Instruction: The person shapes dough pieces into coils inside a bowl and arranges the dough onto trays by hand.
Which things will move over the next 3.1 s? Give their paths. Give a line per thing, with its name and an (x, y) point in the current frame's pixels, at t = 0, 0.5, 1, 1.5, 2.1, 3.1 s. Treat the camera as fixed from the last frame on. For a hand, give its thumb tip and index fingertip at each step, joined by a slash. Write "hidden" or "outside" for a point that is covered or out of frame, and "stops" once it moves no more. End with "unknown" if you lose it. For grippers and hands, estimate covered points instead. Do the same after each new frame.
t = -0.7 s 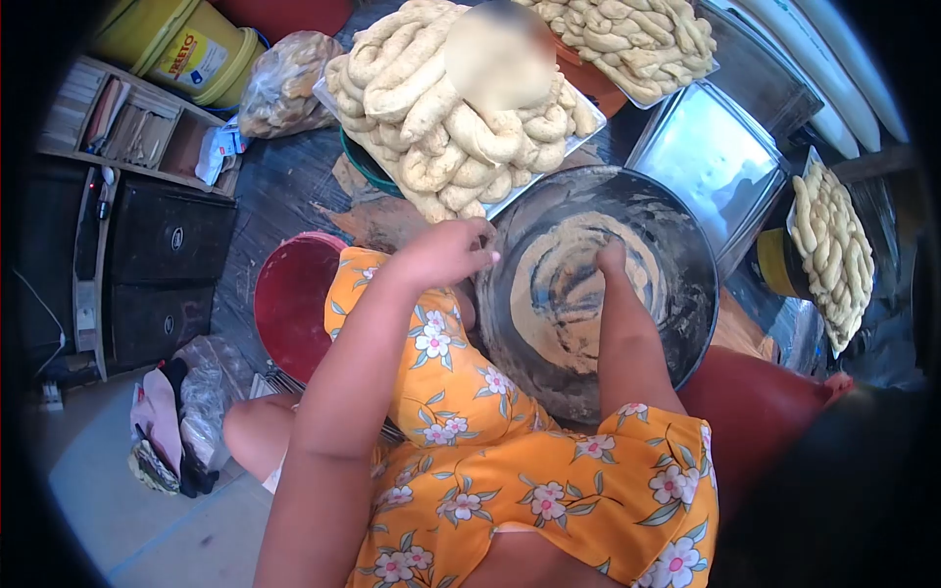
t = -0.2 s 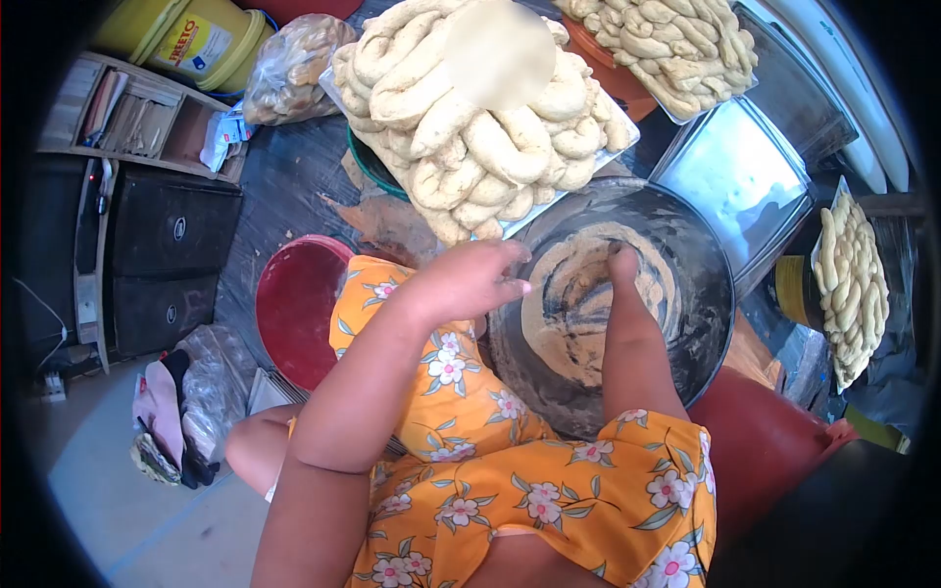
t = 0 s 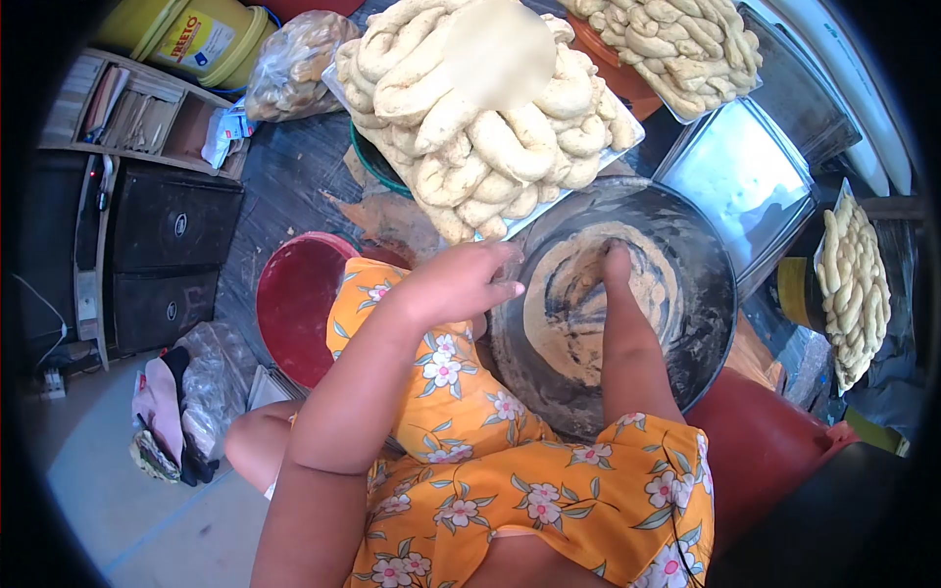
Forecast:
small lump of dough: (607, 250) (604, 251) (603, 253) (557, 300) (519, 267) (582, 346)
right hand: (605, 246)/(607, 244) (607, 252)/(605, 248) (596, 250)/(594, 248) (554, 292)/(551, 289) (517, 269)/(521, 260) (582, 336)/(580, 323)

